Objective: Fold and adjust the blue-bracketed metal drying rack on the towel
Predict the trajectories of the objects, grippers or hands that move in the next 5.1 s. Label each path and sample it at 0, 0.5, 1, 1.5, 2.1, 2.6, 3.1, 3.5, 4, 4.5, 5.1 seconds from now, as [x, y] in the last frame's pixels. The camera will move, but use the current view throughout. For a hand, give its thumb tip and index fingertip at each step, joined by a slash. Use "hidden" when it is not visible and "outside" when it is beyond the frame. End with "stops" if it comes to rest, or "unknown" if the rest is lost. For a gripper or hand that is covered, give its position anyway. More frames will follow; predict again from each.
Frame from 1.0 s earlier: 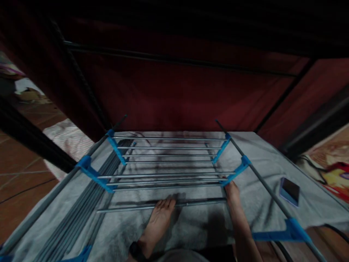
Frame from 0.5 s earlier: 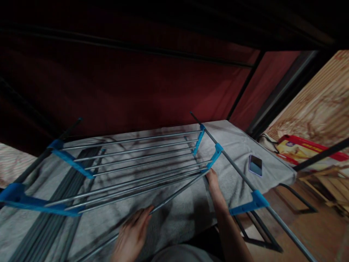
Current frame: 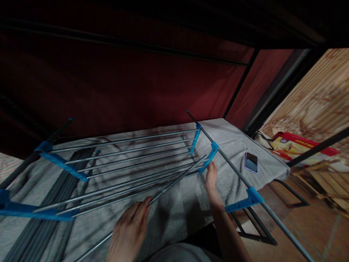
silver metal rod: [152, 201] [156, 190] [156, 186] [155, 183] [151, 174] [140, 178] [145, 175] [148, 172] [148, 169] [150, 168] [148, 171]
metal drying rack with blue brackets: [146, 173] [147, 172] [148, 171] [147, 170] [148, 167] [143, 169] [138, 170] [138, 170] [138, 170] [140, 169] [142, 168]
left hand: [148, 211]/[152, 200] [154, 199]/[157, 188] [152, 194]/[156, 183] [149, 192]/[156, 181] [141, 182]/[154, 171] [146, 181]/[157, 169] [148, 180]/[157, 168] [149, 178]/[156, 168] [39, 218]/[34, 215] [6, 211]/[11, 200] [28, 204]/[20, 197]
right hand: [210, 163]/[207, 162] [213, 159]/[213, 154] [213, 159]/[211, 154] [212, 159]/[212, 153] [210, 160]/[213, 151] unknown

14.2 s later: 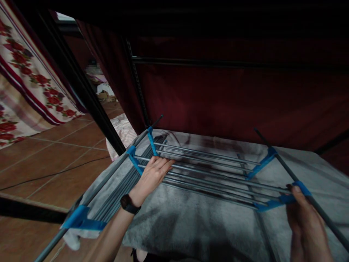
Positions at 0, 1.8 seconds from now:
left hand: [169, 168]/[176, 162] [194, 166]/[195, 167]

